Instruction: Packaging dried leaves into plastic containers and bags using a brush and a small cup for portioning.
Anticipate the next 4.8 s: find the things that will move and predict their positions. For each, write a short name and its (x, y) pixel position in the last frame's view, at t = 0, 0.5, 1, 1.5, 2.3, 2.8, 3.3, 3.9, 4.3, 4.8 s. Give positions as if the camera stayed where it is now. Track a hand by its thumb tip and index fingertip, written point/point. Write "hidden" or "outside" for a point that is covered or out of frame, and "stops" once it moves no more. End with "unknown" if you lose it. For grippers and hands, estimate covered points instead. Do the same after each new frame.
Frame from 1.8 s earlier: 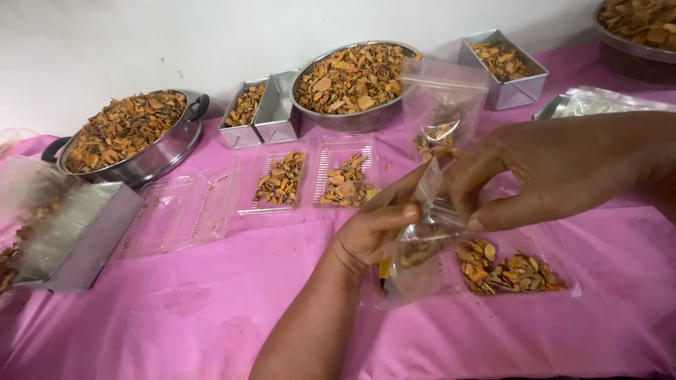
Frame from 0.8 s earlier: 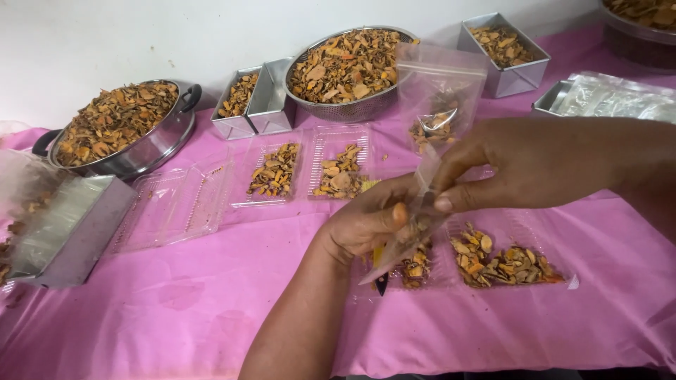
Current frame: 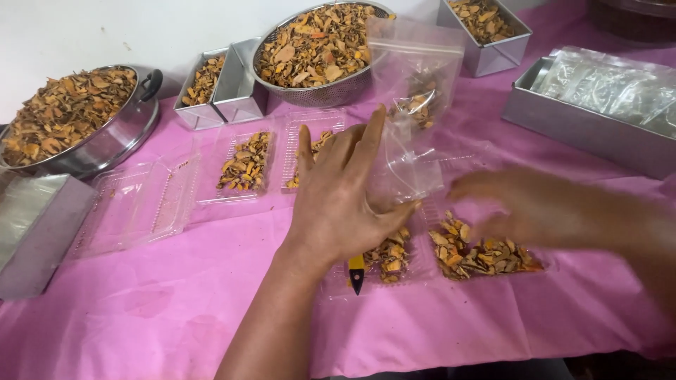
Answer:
small clear zip bag: (407, 172) (405, 169) (420, 171) (399, 173) (359, 145) (404, 154) (416, 159) (340, 132) (378, 147) (407, 151)
pinch of dried leaves: hidden (441, 228) (471, 149) hidden hidden hidden hidden hidden hidden hidden
pinch of dried leaves: hidden hidden hidden hidden hidden (449, 235) (445, 142) hidden hidden hidden
left hand: (417, 205)/(379, 112) (410, 196)/(381, 122) (423, 203)/(397, 126) (418, 188)/(374, 123) (390, 158)/(324, 95) (422, 177)/(375, 111) (432, 182)/(391, 121) (349, 147)/(329, 99) (411, 176)/(341, 97) (421, 175)/(376, 114)
right hand: (473, 238)/(438, 213) (454, 234)/(423, 233) (479, 164)/(463, 137) (408, 142)/(397, 141) (457, 237)/(433, 218) (454, 237)/(439, 234) (455, 138)/(445, 126) (479, 227)/(449, 188) (482, 251)/(450, 230) (463, 214)/(447, 209)

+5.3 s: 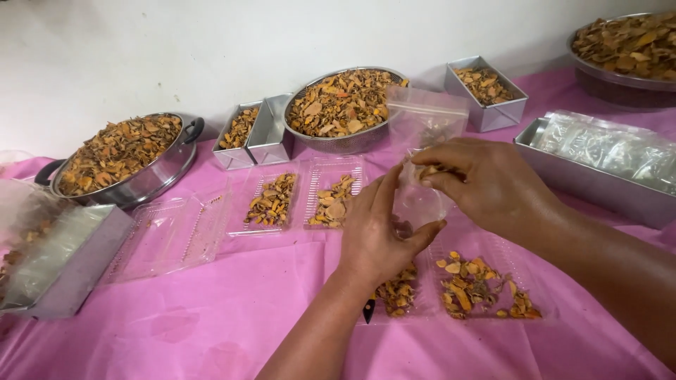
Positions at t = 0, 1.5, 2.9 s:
small clear zip bag: (418, 203) (416, 200) (378, 186)
left hand: (443, 225)/(400, 164) (434, 226)/(392, 164) (375, 187)/(369, 192)
right hand: (425, 173)/(415, 154) (457, 288)/(446, 286) (502, 241)/(477, 216)

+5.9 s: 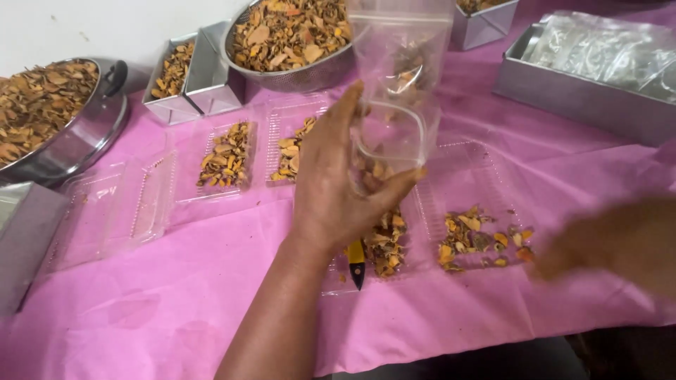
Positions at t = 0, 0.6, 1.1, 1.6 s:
small clear zip bag: (391, 142) (402, 154) (407, 161) (413, 171)
left hand: (420, 173)/(356, 90) (419, 188)/(366, 110) (424, 194)/(381, 112) (441, 202)/(393, 112)
right hand: (517, 232)/(505, 229) (470, 258)/(439, 256) (468, 217)/(454, 213) (433, 143)/(413, 129)

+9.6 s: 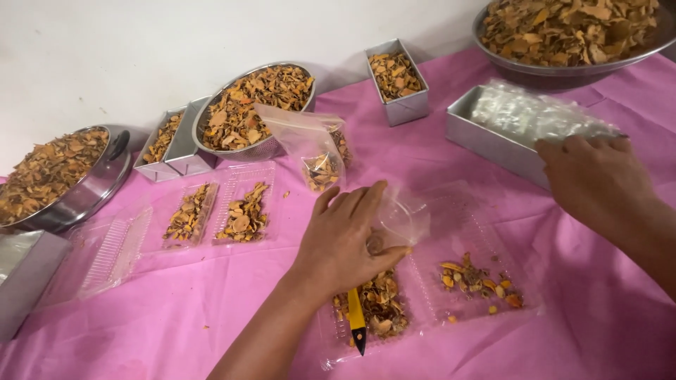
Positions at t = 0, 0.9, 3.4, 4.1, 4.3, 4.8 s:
small clear zip bag: (397, 222) (373, 212) (347, 201) (372, 193) (376, 196) (364, 206)
yellow-handled brush: (355, 310) (355, 310) (355, 310) (355, 310) (345, 337) (445, 245)
left hand: (409, 253)/(384, 184) (387, 243)/(351, 172) (369, 221)/(327, 162) (390, 223)/(354, 150) (393, 226)/(355, 151) (386, 232)/(348, 164)
right hand: (551, 170)/(546, 159) (508, 186)/(487, 187) (431, 374)/(406, 370) (392, 309)/(345, 300) (368, 308)/(367, 310) (505, 248)/(485, 221)

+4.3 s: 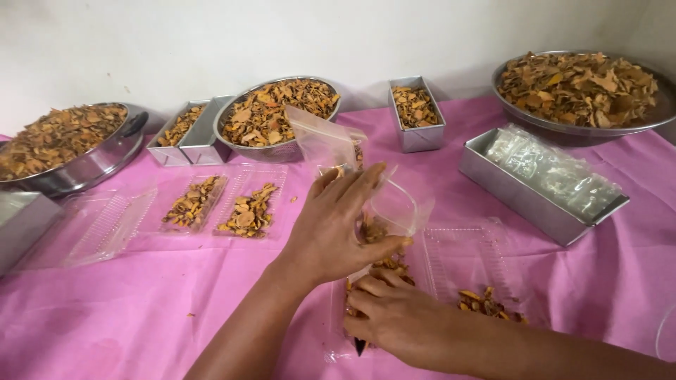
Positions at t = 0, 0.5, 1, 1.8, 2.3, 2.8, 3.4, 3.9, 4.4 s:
small clear zip bag: (395, 211) (380, 220) (369, 210) (388, 229) (402, 240) (403, 253) (385, 227) (392, 232) (394, 232)
yellow-handled brush: (359, 340) (485, 258) (421, 235) (396, 309) stops
left hand: (407, 243)/(382, 165) (397, 249)/(372, 176) (385, 239)/(357, 166) (402, 254)/(377, 184) (415, 275)/(395, 195) (420, 282)/(404, 207) (401, 256)/(371, 180) (407, 259)/(378, 187) (406, 260)/(382, 188)
right hand: (365, 325)/(363, 327) (520, 279)/(502, 249) (446, 237)/(441, 228) (510, 314)/(457, 302) (484, 281)/(467, 273) (423, 244)/(402, 235) (511, 331)/(476, 298) (452, 343)/(455, 315) (482, 327)/(474, 326)

